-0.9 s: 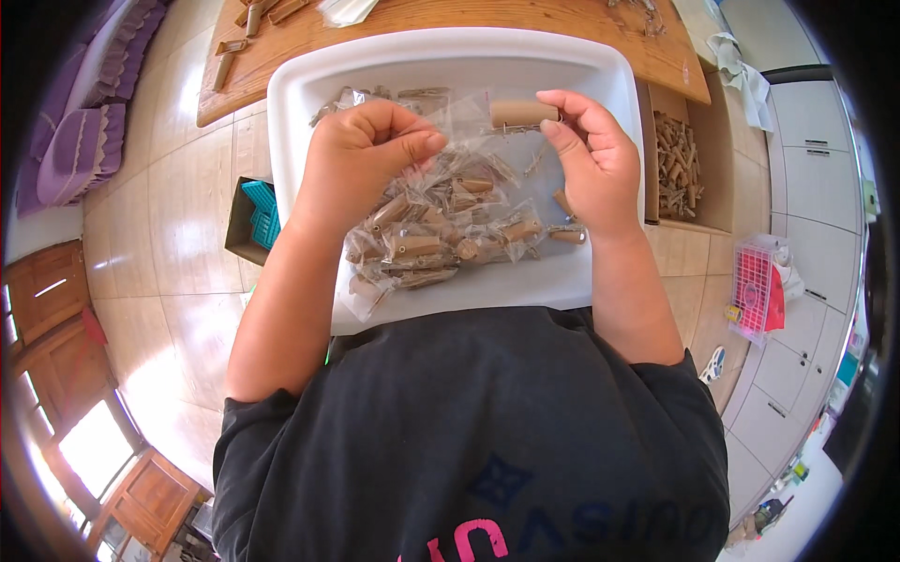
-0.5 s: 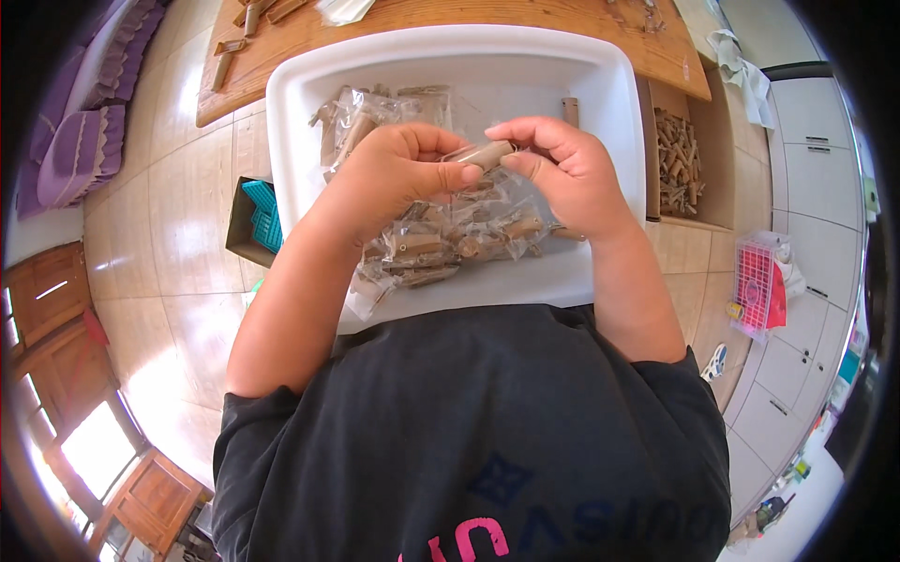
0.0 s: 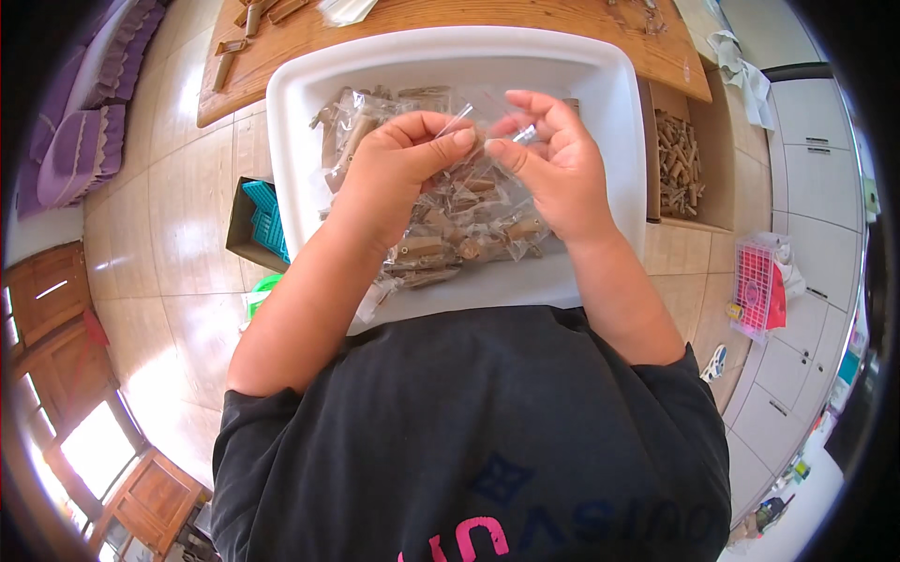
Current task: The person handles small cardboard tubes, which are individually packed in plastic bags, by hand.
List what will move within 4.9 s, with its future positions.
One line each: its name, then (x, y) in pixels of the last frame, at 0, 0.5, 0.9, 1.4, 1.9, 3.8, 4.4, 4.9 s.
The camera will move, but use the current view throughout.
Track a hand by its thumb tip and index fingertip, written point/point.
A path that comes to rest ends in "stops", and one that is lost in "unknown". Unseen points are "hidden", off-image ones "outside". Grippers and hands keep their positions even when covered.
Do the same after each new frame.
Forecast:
small cardboard tube with hooks: (465, 149) (468, 179) (462, 188) (477, 192) (461, 173) hidden hidden hidden
small clear plastic bag: (481, 135) (478, 157) (470, 177) (494, 178) (469, 159) hidden hidden hidden
small cardboard tube with hooks: (572, 107) (572, 107) (572, 107) (572, 107) (572, 107) hidden (451, 127) (439, 110)
left hand: (466, 136)/(466, 134) (471, 142)/(471, 131) (481, 150)/(485, 144) (488, 159)/(492, 155) (454, 127)/(464, 126) (427, 148)/(450, 135) (433, 111)/(436, 102) (415, 99)/(422, 91)
right hand: (500, 141)/(509, 103) (509, 140)/(516, 110) (486, 140)/(491, 130) (550, 103)/(545, 112) (503, 128)/(494, 132) (564, 117)/(559, 99) (511, 120)/(502, 106) (518, 136)/(507, 136)

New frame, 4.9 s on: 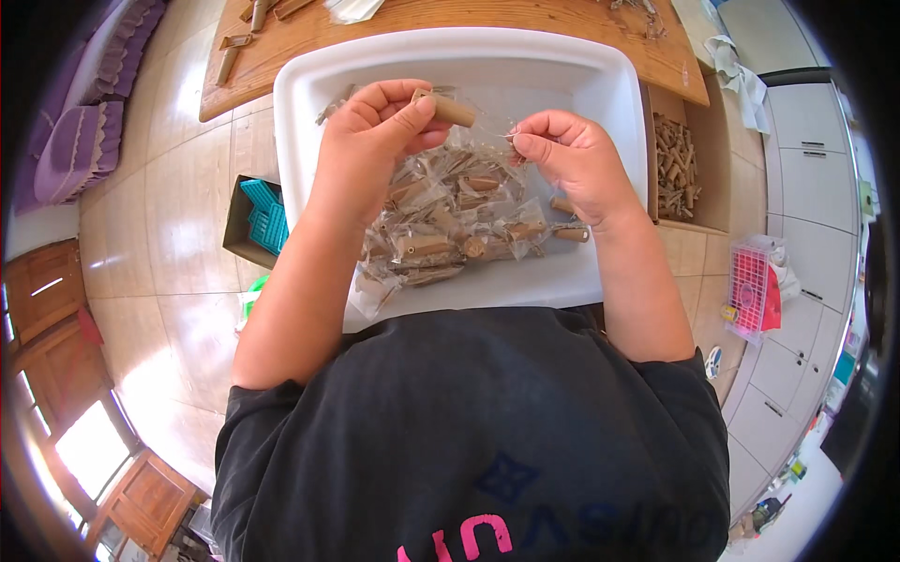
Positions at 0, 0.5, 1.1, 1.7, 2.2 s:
small cardboard tube with hooks: (446, 108) (441, 106) (496, 103) hidden hidden
left hand: (423, 97)/(429, 89) (411, 91)/(427, 100) (490, 135)/(501, 122) (465, 124)/(480, 131) (469, 127)/(477, 137)
right hand: (523, 136)/(512, 136) (539, 126)/(540, 113) (527, 125)/(533, 112) (499, 151)/(505, 132) (503, 144)/(506, 133)

